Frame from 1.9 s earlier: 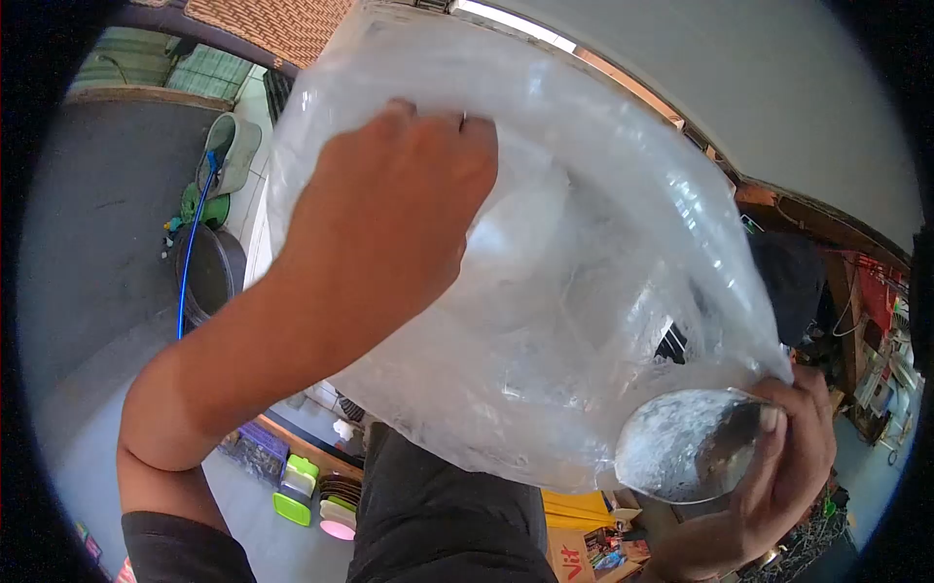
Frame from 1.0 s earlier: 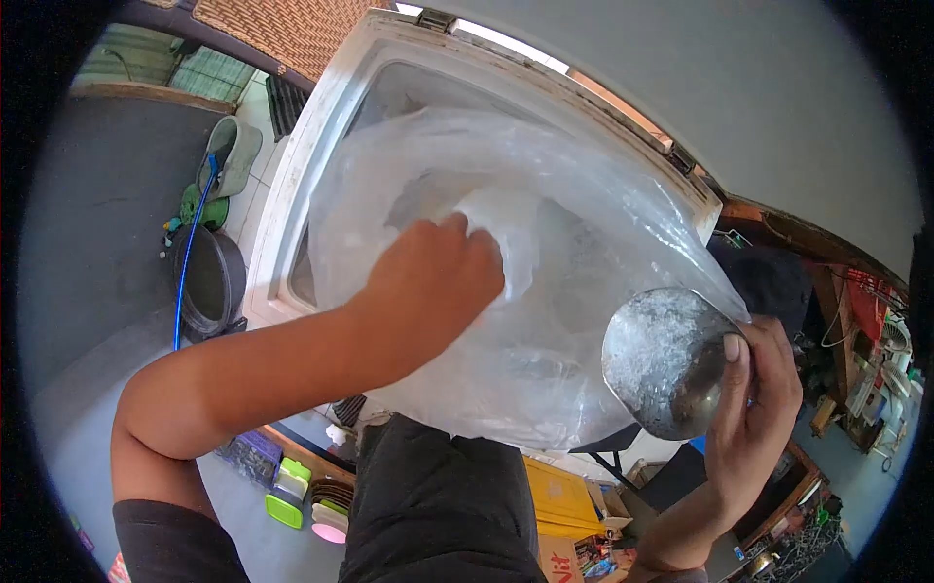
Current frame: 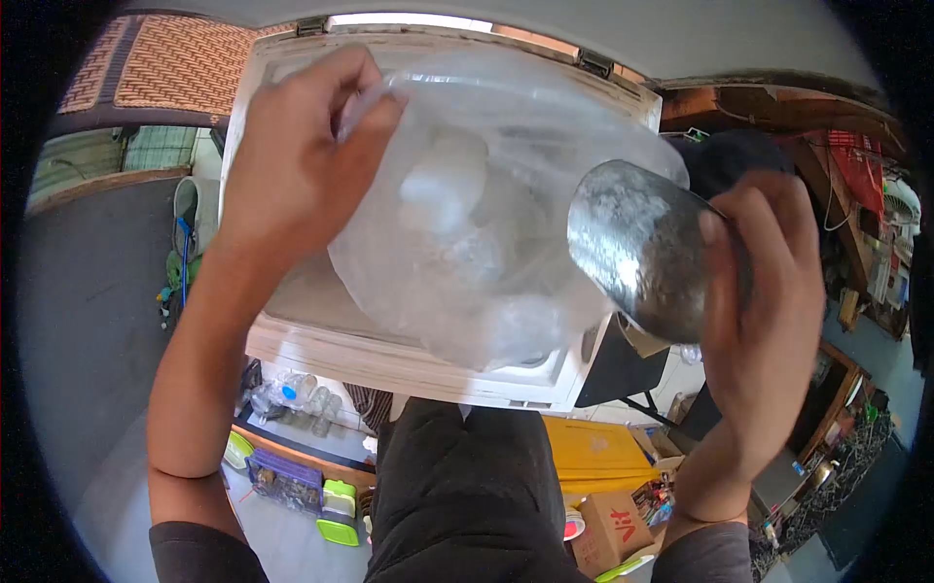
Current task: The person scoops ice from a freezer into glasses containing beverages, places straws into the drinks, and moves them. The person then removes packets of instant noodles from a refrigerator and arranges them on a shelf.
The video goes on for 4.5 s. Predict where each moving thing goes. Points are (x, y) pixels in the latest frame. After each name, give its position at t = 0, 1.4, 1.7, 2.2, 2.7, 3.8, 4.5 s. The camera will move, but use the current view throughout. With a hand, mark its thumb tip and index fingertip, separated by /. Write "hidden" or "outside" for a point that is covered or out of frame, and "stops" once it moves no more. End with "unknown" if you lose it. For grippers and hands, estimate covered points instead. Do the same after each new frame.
clear plastic ice bag: (489, 211) (474, 226) (462, 231) (426, 227) (444, 215) (479, 244) (479, 244)
metal ice scoop: (645, 251) hidden hidden hidden (456, 244) (514, 288) (720, 491)
left hand: (387, 109)/(367, 117) (460, 160)/(486, 131) (424, 128)/(437, 109) (320, 140)/(322, 78) (385, 152)/(363, 152) (406, 256)/(337, 178) (695, 499)/(688, 492)
right hand: (729, 221)/(732, 210) (455, 151)/(476, 141) (443, 153)/(461, 143) (442, 190)/(443, 181) (501, 243)/(492, 202) (552, 294)/(554, 249) (723, 495)/(734, 482)

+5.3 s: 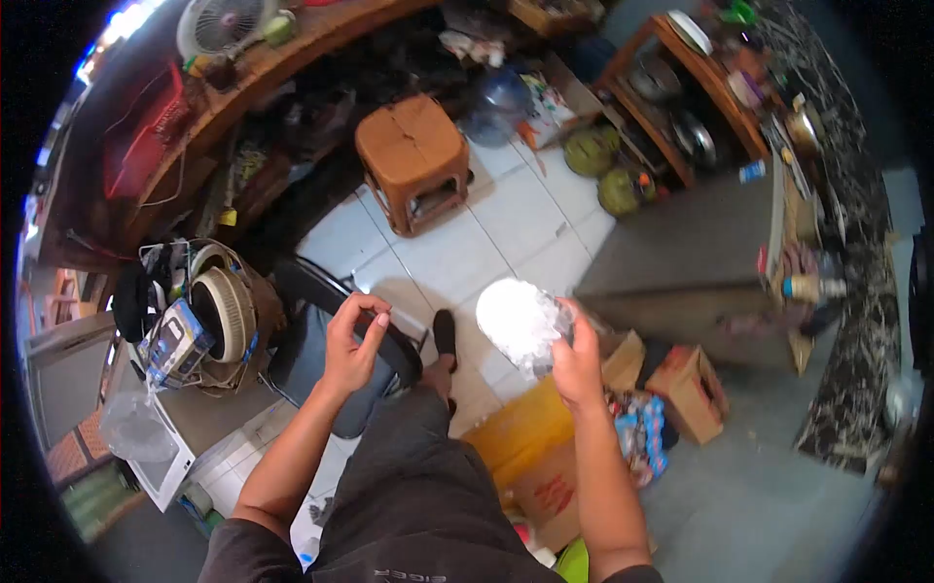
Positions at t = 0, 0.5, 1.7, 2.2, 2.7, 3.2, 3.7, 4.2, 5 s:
metal ice scoop: (525, 324) (427, 124) (369, 47) (373, 62) stops
glass mug of dark brown drink: (219, 70) (219, 70) (329, 85) (349, 91) (351, 92) (355, 90) stops
left hand: (385, 318)/(385, 312) (243, 103)/(213, 107) (351, 86)/(316, 83) (366, 95)/(338, 87) (368, 96)/(338, 88) (373, 93)/(342, 86) stops
right hand: (550, 329)/(547, 301) (441, 118)/(433, 101) (386, 35)/(365, 33) (390, 52)/(365, 53) (383, 55)/(363, 55) (378, 53)/(364, 50) (384, 49)/(367, 47) (391, 48)/(365, 47) (381, 59)/(367, 48)

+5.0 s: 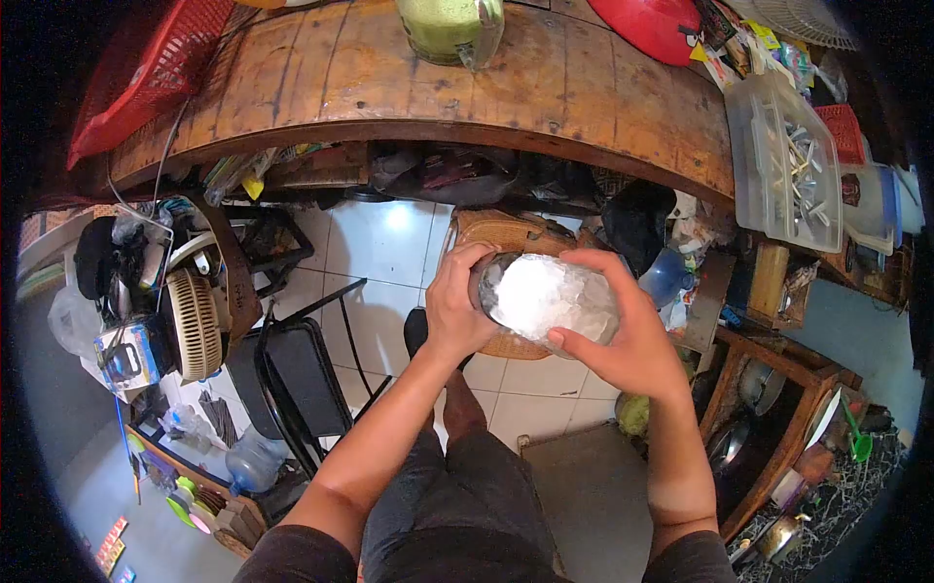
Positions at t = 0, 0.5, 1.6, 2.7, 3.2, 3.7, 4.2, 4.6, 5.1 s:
metal ice scoop: (556, 302) (555, 302) (566, 305) (576, 306) (567, 300) (553, 301) (550, 295) (541, 315) (556, 282)
glass mug of dark brown drink: (492, 287) (491, 287) (504, 293) (507, 295) (514, 293) (510, 294) (511, 290) stops
left hand: (517, 293)/(488, 247) (517, 295)/(489, 249) (528, 299)/(491, 255) (526, 305)/(492, 257) (538, 305)/(497, 255) (531, 303)/(493, 254) (531, 302)/(491, 252) (531, 297)/(487, 246) (531, 293)/(486, 243)
right hand: (557, 335)/(570, 257) (601, 323)/(570, 258) (581, 305)/(582, 259) (617, 313)/(600, 271) (624, 322)/(602, 266) (611, 319)/(584, 269) (593, 321)/(562, 284) (582, 336)/(555, 307) (603, 302)/(574, 267)

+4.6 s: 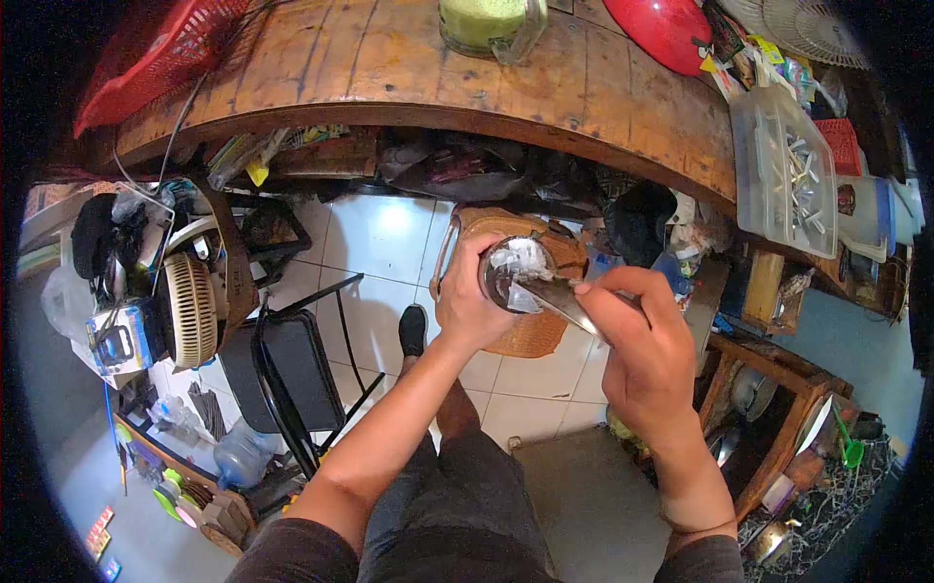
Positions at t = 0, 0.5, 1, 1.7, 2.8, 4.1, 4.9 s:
metal ice scoop: (559, 300) (575, 269) (558, 267) (572, 254) (633, 248) (601, 277) (581, 264)
glass mug of dark brown drink: (515, 274) (519, 275) (517, 273) (521, 270) (236, 16) (254, 9) outside
left hand: (538, 291)/(499, 238) (539, 287)/(498, 235) (539, 286)/(497, 229) (542, 286)/(499, 227) (305, 23)/outside (321, 20)/outside (322, 34)/(234, 5)
right hand: (596, 323)/(575, 291) (617, 290)/(595, 253) (604, 289)/(579, 260) (607, 281)/(593, 246) (681, 249)/(687, 222) (640, 274)/(638, 247) (610, 276)/(620, 237)

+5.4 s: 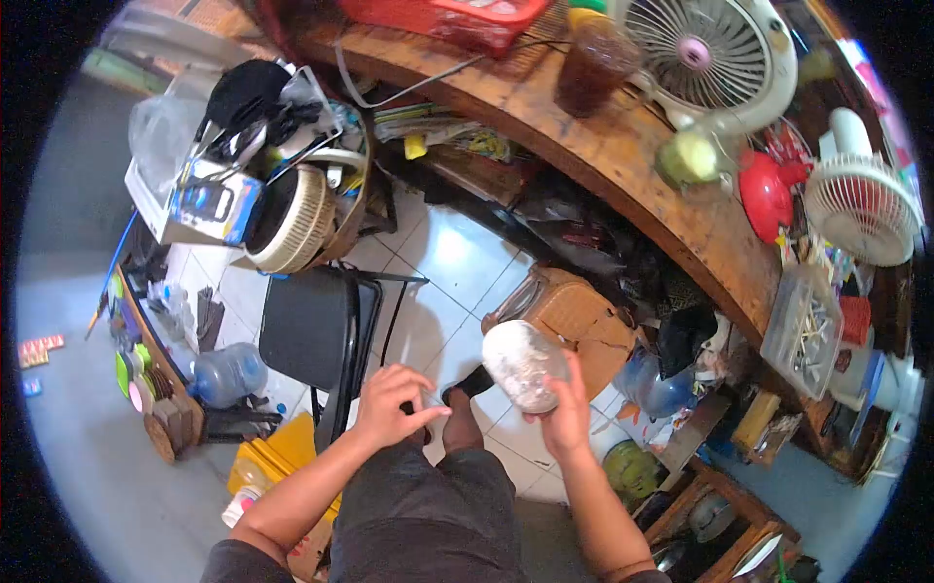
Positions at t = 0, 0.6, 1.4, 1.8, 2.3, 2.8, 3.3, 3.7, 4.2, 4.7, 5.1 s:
clear plastic ice bag: (161, 134) (161, 134) (161, 134) (170, 130) (163, 131) (207, 139) (211, 158) (205, 155) (207, 158) (182, 141) (187, 123)
metal ice scoop: (525, 364) (228, 374) (138, 249) (187, 149) (158, 143) (160, 168) (160, 177) (151, 181) (175, 179) (163, 182) (159, 184)
left hand: (437, 402)/(415, 407) (226, 449)/(219, 463) (112, 342)/(110, 340) (161, 140)/(159, 135) (127, 168)/(124, 151) (208, 143)/(212, 129) (210, 190)/(217, 182) (201, 183)/(214, 169) (201, 194)/(209, 190) (206, 126)/(205, 131) (182, 145)/(183, 146)
right hand: (548, 378)/(554, 348) (224, 382)/(233, 351) (138, 250)/(138, 227) (188, 150)/(193, 141) (158, 142)/(165, 130) (156, 171)/(166, 156) (161, 173)/(168, 163) (155, 180)/(160, 167) (179, 174)/(189, 169) (167, 184)/(174, 175) (164, 188)/(171, 179)

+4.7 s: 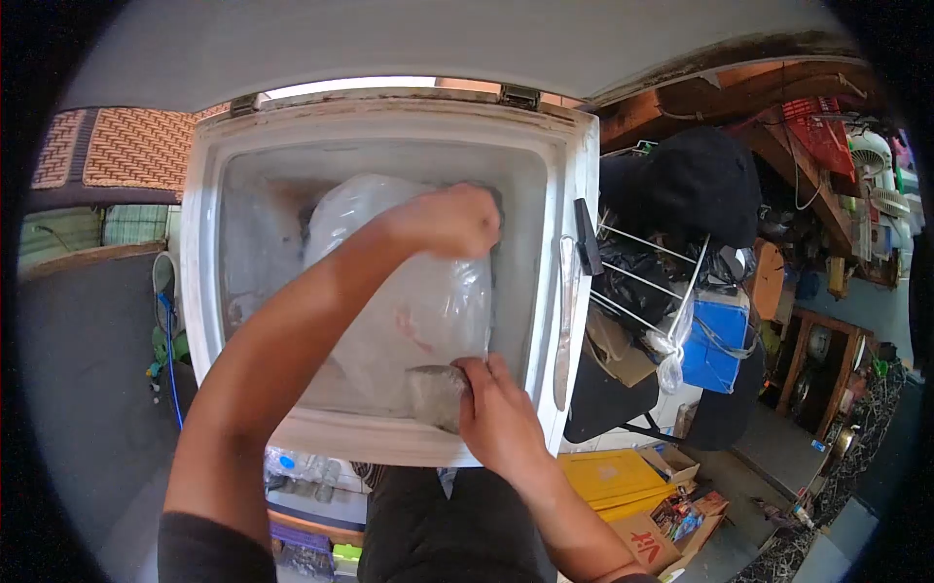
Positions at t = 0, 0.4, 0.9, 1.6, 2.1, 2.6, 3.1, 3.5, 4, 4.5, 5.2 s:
clear plastic ice bag: (409, 291) (393, 242) (382, 297) (341, 339) (299, 327) (305, 321) (371, 273) stops
metal ice scoop: (438, 396) (429, 405) (456, 419) (482, 431) (448, 425) (437, 356) (418, 318) hidden hidden hidden hidden
large chunk of ice: hidden hidden hidden hidden hidden (259, 339) (227, 316) (353, 309) (357, 324) (370, 307) (365, 306)
black ice-breaking tool: (588, 236) (588, 236) (588, 236) (588, 236) (588, 236) (588, 236) (588, 236) (588, 236) (588, 236) (585, 222) (499, 284)
left hand: (491, 235)/(475, 247) (435, 301)/(427, 303) (451, 314)/(451, 307) (378, 299)/(386, 297) (373, 280)/(371, 274) (247, 372)/(237, 338) (176, 365)/(167, 300) (234, 324)/(304, 270) (253, 330)/(319, 269) (294, 300)/(350, 260) (313, 311)/(350, 278)
right hand: (471, 392)/(466, 366) (467, 404)/(457, 376) (503, 399)/(485, 382) (524, 402)/(517, 394) (500, 396)/(479, 377) (486, 340)/(479, 316) (412, 328)/(442, 277) (392, 317)/(402, 302) (395, 311)/(428, 274) (574, 222)/(594, 225) (503, 263)/(502, 262)

